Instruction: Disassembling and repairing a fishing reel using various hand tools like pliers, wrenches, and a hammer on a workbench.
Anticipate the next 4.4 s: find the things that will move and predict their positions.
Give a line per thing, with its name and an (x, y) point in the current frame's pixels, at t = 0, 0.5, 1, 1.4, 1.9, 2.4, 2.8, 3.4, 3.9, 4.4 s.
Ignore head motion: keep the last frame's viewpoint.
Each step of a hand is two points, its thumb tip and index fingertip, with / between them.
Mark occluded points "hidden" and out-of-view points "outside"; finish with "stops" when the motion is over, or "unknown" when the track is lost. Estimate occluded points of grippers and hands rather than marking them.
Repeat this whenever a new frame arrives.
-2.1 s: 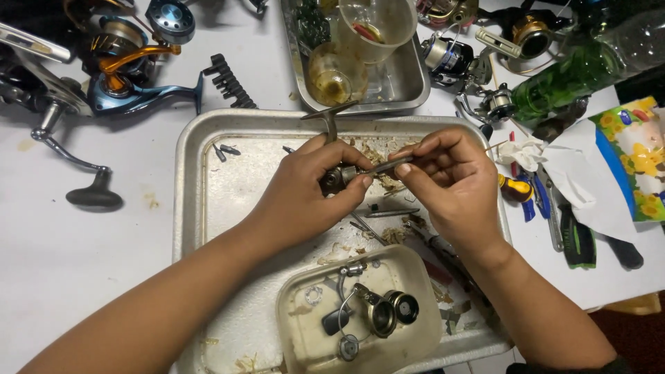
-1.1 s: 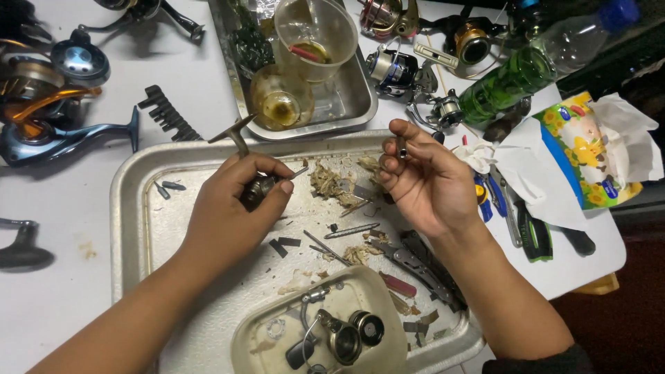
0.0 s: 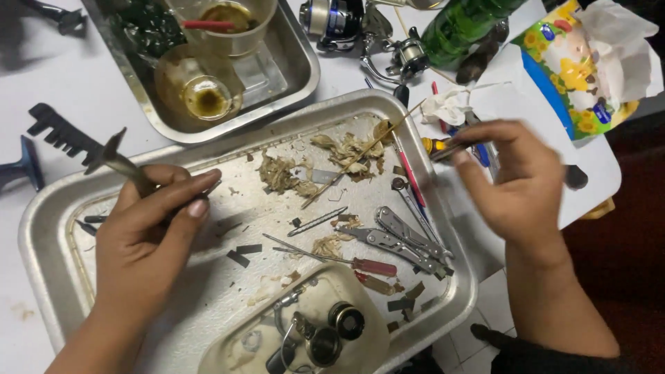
slim dark socket tool: (449, 152) (404, 199) (380, 191) stops
silver folding multitool: (405, 243) (405, 243) (405, 243) (405, 243) (405, 243) (405, 243) (403, 241) (413, 251) (439, 253) (416, 245)
left hand: (202, 205)/(207, 176) (180, 205)/(173, 167) (153, 201)/(154, 179) (161, 202)/(158, 186) (172, 197)/(169, 192) (185, 200)/(183, 198) (187, 198)/(185, 194) (180, 196)/(176, 194) (187, 197)/(184, 196) (162, 201)/(167, 194)
right hand: (454, 155)/(460, 139) (400, 199)/(389, 184) (491, 186)/(493, 179) (522, 185)/(516, 178) (489, 196)/(484, 187) (489, 192)/(486, 189) (405, 264)/(412, 240) (430, 267)/(454, 252) (457, 270)/(482, 252) (422, 273)/(457, 274)

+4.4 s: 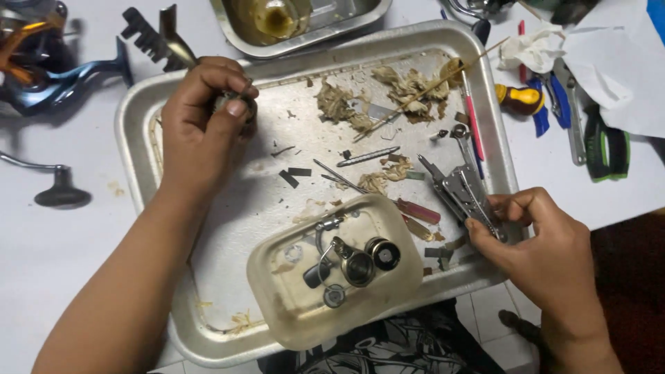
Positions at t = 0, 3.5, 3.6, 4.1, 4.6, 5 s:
dark fishing reel body: (233, 106) (190, 122) (201, 115) (221, 107) (233, 109) (239, 109)
steel adjustable wrench: (570, 112) (570, 112) (570, 112) (570, 112) (582, 96) (607, 101)
green and black pliers: (606, 145) (618, 124) (625, 126) (641, 118) (636, 125) (631, 132)
left hand: (242, 100)/(246, 95) (199, 99)/(200, 141) (186, 103)/(199, 105) (205, 97)/(220, 94) (220, 105)/(235, 97) (227, 100)/(245, 91)
right hand: (473, 224)/(512, 228) (600, 133)/(613, 152) (610, 131)/(617, 145) (628, 120)/(640, 115) (592, 124)/(605, 95) (621, 112)/(605, 123)

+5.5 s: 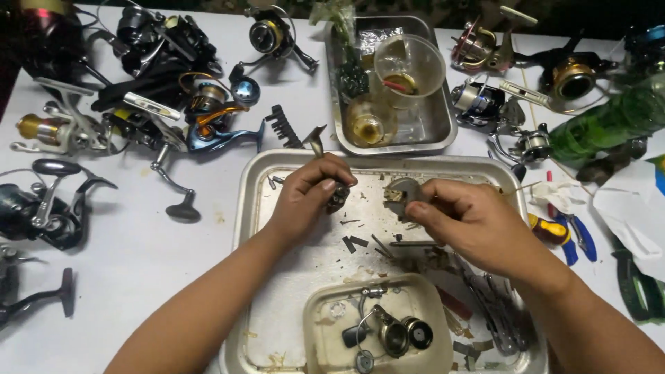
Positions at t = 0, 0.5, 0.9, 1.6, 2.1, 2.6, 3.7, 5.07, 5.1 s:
dark fishing reel body: (335, 194) (340, 196) (342, 201) (349, 206) (348, 207) (347, 211) (342, 217) (340, 212) (340, 212)
steel adjustable wrench: (416, 199) (392, 205) (389, 213) (387, 219) (389, 223) (387, 225) (388, 231) (381, 234) (381, 234)
left hand: (333, 182)/(347, 182) (339, 187)/(359, 179) (344, 199)/(367, 187) (374, 229)/(379, 186) (374, 230)/(379, 191) (373, 233)/(378, 197) (371, 242)/(376, 199) (380, 271)/(374, 206) (382, 273)/(375, 206)
right hand: (412, 211)/(414, 225) (386, 215)/(379, 216) (384, 219)/(389, 233) (392, 220)/(385, 238) (400, 227)/(380, 222) (390, 230)/(404, 256) (388, 238)/(405, 260) (382, 242)/(396, 267) (382, 242)/(396, 268)

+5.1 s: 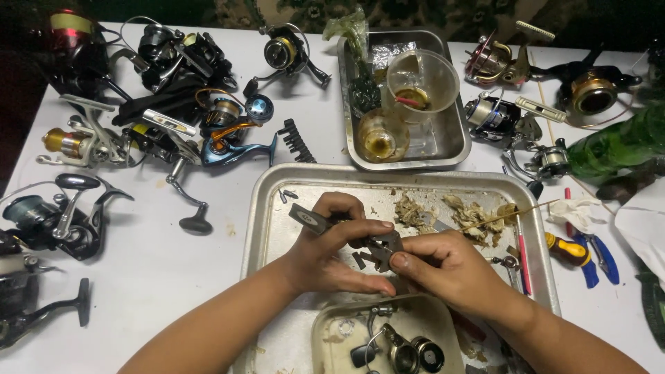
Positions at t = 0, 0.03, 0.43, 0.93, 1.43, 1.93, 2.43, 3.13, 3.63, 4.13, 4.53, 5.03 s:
dark fishing reel body: (349, 231) (349, 231) (350, 232) (351, 231) (354, 236) (369, 251) (373, 271) (374, 280) (381, 277) (362, 268) (356, 254) (359, 250)
steel adjustable wrench: (391, 252) (391, 252) (389, 253) (388, 254) (385, 255) (393, 276) (396, 293) (399, 301) (404, 299) (401, 302) (399, 294) (401, 291)
green and black pliers: (656, 310) (656, 310) (656, 310) (656, 310) (656, 310) (656, 310) (656, 310) (656, 310) (656, 310) (656, 310) (656, 310) (664, 299)
left hand: (389, 292)/(384, 226) (391, 294)/(384, 226) (392, 278)/(385, 223) (392, 274)/(385, 224) (396, 277)/(390, 231) (394, 295)/(402, 255) (390, 314)/(410, 274) (390, 323)/(412, 284) (394, 319)/(417, 278) (390, 317)/(400, 279) (383, 306)/(392, 264) (386, 305)/(394, 263)
right hand: (392, 261)/(405, 288) (391, 262)/(406, 288) (390, 265)/(398, 290) (390, 264)/(392, 288) (391, 268)/(389, 288) (401, 299)/(380, 293) (410, 300)/(392, 287) (413, 313)/(395, 295) (416, 308)/(388, 281) (590, 284)/(588, 264) outside (647, 308)/outside

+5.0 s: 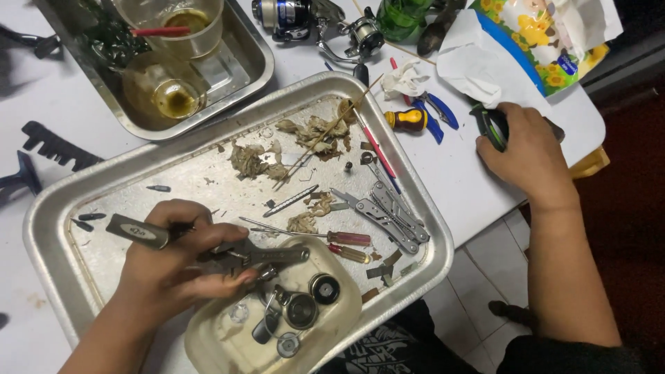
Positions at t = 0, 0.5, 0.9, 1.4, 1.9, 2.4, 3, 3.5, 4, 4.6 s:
dark fishing reel body: (185, 243) (196, 239) (201, 234) (189, 233) (184, 237) (193, 236) (194, 237) (199, 240) (196, 241) (202, 241)
steel adjustable wrench: (260, 256) (258, 258) (258, 253) (245, 263) (232, 260) (235, 253) (233, 251) (239, 249) (238, 249) (251, 248)
green and black pliers: (492, 125) (501, 170) (403, 232) (361, 238) (269, 221) (280, 212) (279, 218) (287, 220) (281, 216) (304, 233)
left hand: (251, 278)/(237, 233) (252, 271)/(238, 227) (254, 274)/(247, 223) (245, 267)/(225, 224) (235, 275)/(224, 219) (234, 275)/(231, 219) (247, 274)/(233, 221) (254, 275)/(242, 231) (240, 277)/(234, 225) (247, 275)/(240, 226)
right hand: (481, 140)/(498, 107) (512, 177)/(508, 181) (394, 267)/(376, 244) (337, 248)/(337, 219) (270, 206)/(259, 188) (281, 197)/(272, 184) (278, 205)/(265, 188) (289, 209)/(274, 193) (285, 204)/(273, 188) (294, 219)/(281, 201)

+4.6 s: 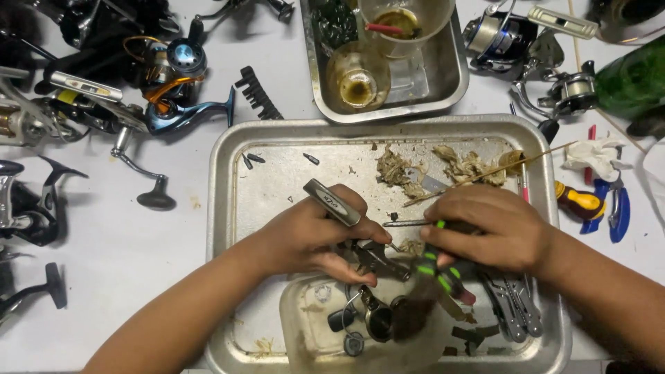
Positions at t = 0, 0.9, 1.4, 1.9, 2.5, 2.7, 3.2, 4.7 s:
steel adjustable wrench: (380, 261) (378, 262) (376, 265) (378, 264) (366, 255) (369, 256) (374, 259) (377, 256)
green and black pliers: (435, 273) (429, 268) (425, 269) (439, 286) (410, 253) (416, 255) (427, 281) (423, 267)
right hand: (426, 253)/(425, 232) (427, 245)/(427, 229) (426, 253)/(420, 232) (428, 270)/(432, 246) (418, 258)/(420, 231) (423, 253)/(425, 223) (426, 267)/(425, 242) (427, 257)/(426, 228)

